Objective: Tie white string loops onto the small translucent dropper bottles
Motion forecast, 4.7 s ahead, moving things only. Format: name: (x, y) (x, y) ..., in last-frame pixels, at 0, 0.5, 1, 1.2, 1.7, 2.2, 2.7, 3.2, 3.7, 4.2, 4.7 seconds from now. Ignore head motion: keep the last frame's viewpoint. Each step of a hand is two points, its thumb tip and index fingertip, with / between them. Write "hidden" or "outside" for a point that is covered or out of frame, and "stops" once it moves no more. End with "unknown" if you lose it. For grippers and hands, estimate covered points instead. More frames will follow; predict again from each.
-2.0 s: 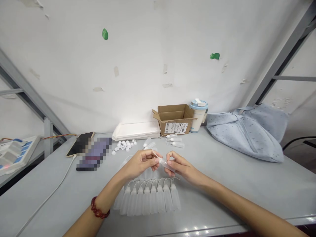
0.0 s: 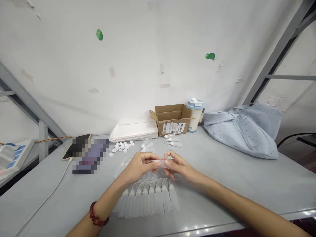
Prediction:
translucent dropper bottle: (164, 163) (163, 162) (163, 160) (164, 161) (165, 159) (165, 162) (166, 159) (166, 162) (166, 162) (170, 150) (175, 148)
small white cap: (159, 162) (157, 161) (158, 160) (159, 161) (157, 158) (159, 162) (160, 159) (160, 162) (160, 161) (165, 149) (171, 147)
left hand: (162, 164)/(163, 163) (161, 164)/(159, 158) (161, 156)/(158, 169) (161, 159)/(158, 171) (161, 158)/(157, 168) (163, 163)/(161, 170) (161, 157)/(159, 171) (163, 163)/(157, 177) (162, 162)/(159, 173) (125, 145)/(128, 147) (124, 149)/(128, 148)
right hand: (164, 162)/(166, 162) (164, 160)/(162, 164) (166, 157)/(164, 160) (167, 155)/(166, 162) (164, 162)/(164, 158) (166, 159)/(168, 167) (167, 161)/(162, 158) (167, 160)/(170, 168) (167, 156)/(176, 166) (172, 151)/(169, 148) (175, 150)/(173, 147)

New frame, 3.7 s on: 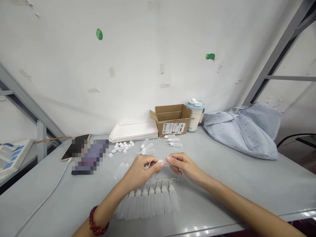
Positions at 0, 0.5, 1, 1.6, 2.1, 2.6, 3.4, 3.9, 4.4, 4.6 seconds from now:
translucent dropper bottle: (166, 163) (170, 151) (175, 149) (178, 147) stops
translucent dropper bottle: hidden (152, 172) (152, 172) (153, 169) (161, 159) (160, 165) (160, 165) (164, 164) stops
small white cap: (160, 162) (165, 150) (171, 148) stops
small white cap: hidden hidden (126, 148) (127, 152) (150, 154) (157, 161) stops
left hand: (162, 163)/(159, 174) (125, 146)/(127, 147) (124, 150)/(127, 148) (128, 152)/(131, 152) (152, 156)/(152, 153) (158, 163)/(160, 160) (160, 162)/(160, 170) (160, 164)/(162, 162) (160, 159)/(157, 174) (161, 163)/(161, 170)
right hand: (167, 157)/(176, 166) (171, 151)/(169, 148) (175, 150)/(173, 147) (156, 174)/(152, 176) (163, 167)/(159, 168) (168, 176)/(161, 177) (169, 174)/(165, 177) (166, 167)/(167, 165) stops

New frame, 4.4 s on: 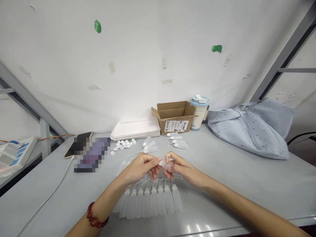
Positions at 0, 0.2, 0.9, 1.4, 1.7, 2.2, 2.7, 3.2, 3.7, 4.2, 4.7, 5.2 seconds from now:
left hand: (162, 158)/(160, 173) (163, 162)/(163, 169) (164, 161)/(160, 172) (164, 161)/(161, 172) (162, 158)/(159, 170) (163, 162)/(163, 166) (162, 158)/(159, 172) (164, 163)/(162, 171) (161, 157)/(155, 169) (161, 156)/(157, 170) (163, 162)/(163, 165) (162, 159)/(161, 172)
right hand: (167, 166)/(169, 165) (167, 166)/(169, 164) (168, 167)/(170, 164) (167, 164)/(170, 162) (166, 161)/(168, 158) (167, 157)/(169, 162) (167, 156)/(170, 163) (166, 156)/(171, 165) (165, 160)/(163, 164) (166, 158)/(165, 166) (166, 155)/(175, 167) (167, 156)/(167, 165)

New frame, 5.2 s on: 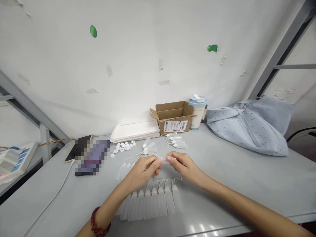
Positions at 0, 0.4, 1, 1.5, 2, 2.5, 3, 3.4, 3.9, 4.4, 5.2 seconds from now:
translucent dropper bottle: (165, 161) (168, 164) (175, 149) (177, 150) stops
translucent dropper bottle: hidden hidden (148, 172) (148, 172) (163, 159) (162, 161) (164, 163) (164, 164) (166, 165) stops
small white cap: (161, 160) (162, 163) (170, 147) stops
small white cap: hidden hidden (116, 152) (122, 152) (151, 157) (157, 158) (160, 161) (161, 163) (161, 161) (161, 160) (162, 163)
left hand: (161, 160)/(161, 173) (164, 164)/(159, 176) (113, 155)/(116, 154) (120, 154)/(123, 156) (152, 158)/(153, 156) (158, 159)/(160, 155) (162, 163)/(163, 161) (163, 162)/(163, 167) (164, 163)/(164, 162) (164, 162)/(165, 164) (164, 162)/(162, 171)
right hand: (166, 157)/(167, 166) (167, 156)/(178, 167) (176, 149)/(171, 146) (154, 179)/(147, 173) (164, 165)/(160, 165) (171, 170)/(166, 173) (171, 169)/(169, 170) (172, 174)/(169, 173) (166, 167)/(171, 167) (166, 167)/(172, 166) (165, 165)/(170, 164)

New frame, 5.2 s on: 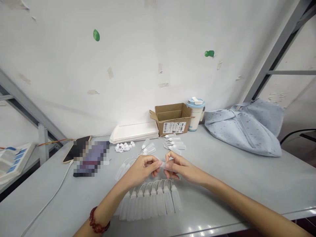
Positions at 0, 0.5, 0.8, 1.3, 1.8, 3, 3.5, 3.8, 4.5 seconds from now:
translucent dropper bottle: (165, 165) (164, 158) (165, 157) (164, 159) (164, 161) (177, 137) (175, 139) stops
small white cap: (161, 163) (157, 158) (159, 157) (158, 159) (158, 161) (171, 139) stops
left hand: (163, 162)/(161, 171) (160, 157)/(158, 164) (160, 156)/(160, 165) (161, 159)/(158, 171) (160, 156)/(159, 172) (107, 158)/(111, 156) (102, 160)/(108, 158) (104, 159)/(109, 157) (101, 183)/(96, 176)
right hand: (164, 164)/(169, 164) (167, 159)/(166, 159) (168, 156)/(167, 160) (168, 155)/(172, 164) (169, 158)/(169, 163) (182, 137)/(179, 134) (180, 140)/(175, 135) (179, 141)/(175, 138) (175, 196)/(175, 205)

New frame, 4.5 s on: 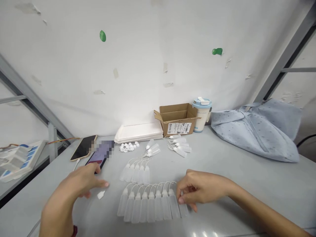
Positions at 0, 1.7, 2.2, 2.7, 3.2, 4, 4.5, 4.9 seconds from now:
translucent dropper bottle: (183, 206) hidden (172, 159) (171, 160) (170, 163) (174, 166) (174, 166) (171, 164)
small white cap: (101, 195) hidden (165, 154) (165, 155) (167, 157) (166, 158) (166, 159) (166, 161)
left hand: (105, 183)/(101, 176) (182, 185)/(192, 183) (164, 156)/(169, 153) (166, 155)/(165, 154) (168, 157)/(165, 153) (167, 157)/(169, 153) (168, 160)/(168, 158) (167, 158)/(166, 163)
right hand: (181, 200)/(181, 210) (181, 180)/(178, 185) (176, 167)/(172, 170) (176, 168)/(170, 172) (174, 169)/(174, 175) (176, 165)/(179, 165) (176, 163)/(179, 164) (173, 165)/(175, 162)

